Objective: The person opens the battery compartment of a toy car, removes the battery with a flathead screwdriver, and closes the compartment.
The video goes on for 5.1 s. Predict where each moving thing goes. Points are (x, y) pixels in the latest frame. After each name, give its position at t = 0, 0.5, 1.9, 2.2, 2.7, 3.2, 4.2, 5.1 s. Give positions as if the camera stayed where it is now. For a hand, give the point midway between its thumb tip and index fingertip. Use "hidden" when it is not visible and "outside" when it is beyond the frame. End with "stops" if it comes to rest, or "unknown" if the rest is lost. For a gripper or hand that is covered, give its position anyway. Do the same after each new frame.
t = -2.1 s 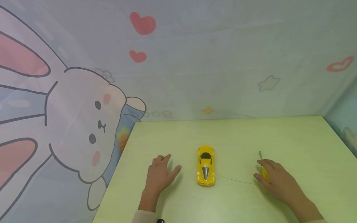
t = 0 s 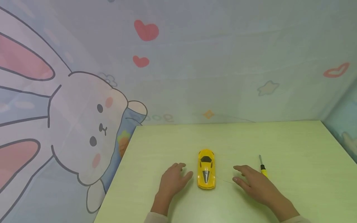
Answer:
left hand: (187, 166) (188, 167) (194, 164) (195, 163) (196, 166) (198, 166) (199, 166) (202, 169)
right hand: (229, 169) (223, 173) (213, 173) (211, 173) (207, 174) (205, 177) (205, 175) (208, 173)

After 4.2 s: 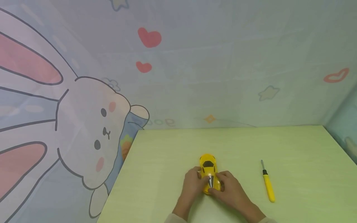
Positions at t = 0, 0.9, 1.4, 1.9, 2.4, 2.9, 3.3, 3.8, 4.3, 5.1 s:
yellow toy car: (210, 174) (211, 174) (213, 175) (214, 177) (215, 179) (215, 179) (216, 179) (217, 177) stops
right hand: (208, 177) (211, 175) (213, 176) (214, 177) (215, 178) (217, 178) (219, 179) (221, 175) (221, 175) (224, 171)

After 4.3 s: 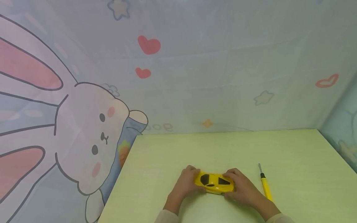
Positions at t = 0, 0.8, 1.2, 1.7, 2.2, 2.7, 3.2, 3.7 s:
left hand: (200, 175) (201, 178) (201, 178) (200, 177) (199, 176) (197, 174) (195, 169) (193, 168)
right hand: (218, 180) (221, 176) (219, 178) (221, 178) (221, 176) (221, 174) (221, 172) (220, 170)

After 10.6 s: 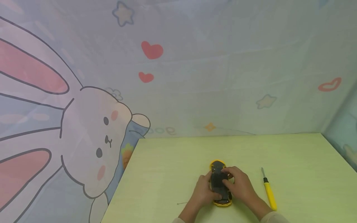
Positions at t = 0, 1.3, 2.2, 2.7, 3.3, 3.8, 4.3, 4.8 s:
black battery cover: (220, 180) (227, 175) (237, 174) (241, 178) (241, 178) (240, 178) (241, 179) (241, 180)
right hand: (218, 171) (228, 166) (238, 165) (240, 169) (242, 168) (236, 168) (238, 171) (248, 173)

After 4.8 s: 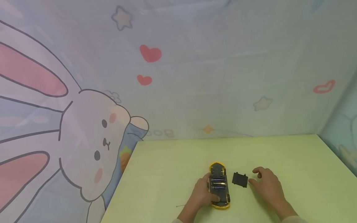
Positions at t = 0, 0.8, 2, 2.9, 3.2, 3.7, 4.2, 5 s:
yellow-handled screwdriver: hidden (270, 195) (271, 192) (264, 179) (255, 181) (246, 183) (244, 180) (243, 175)
right hand: (246, 173) (259, 177) (261, 186) (254, 175) (245, 178) (237, 180) (237, 178) (238, 175)

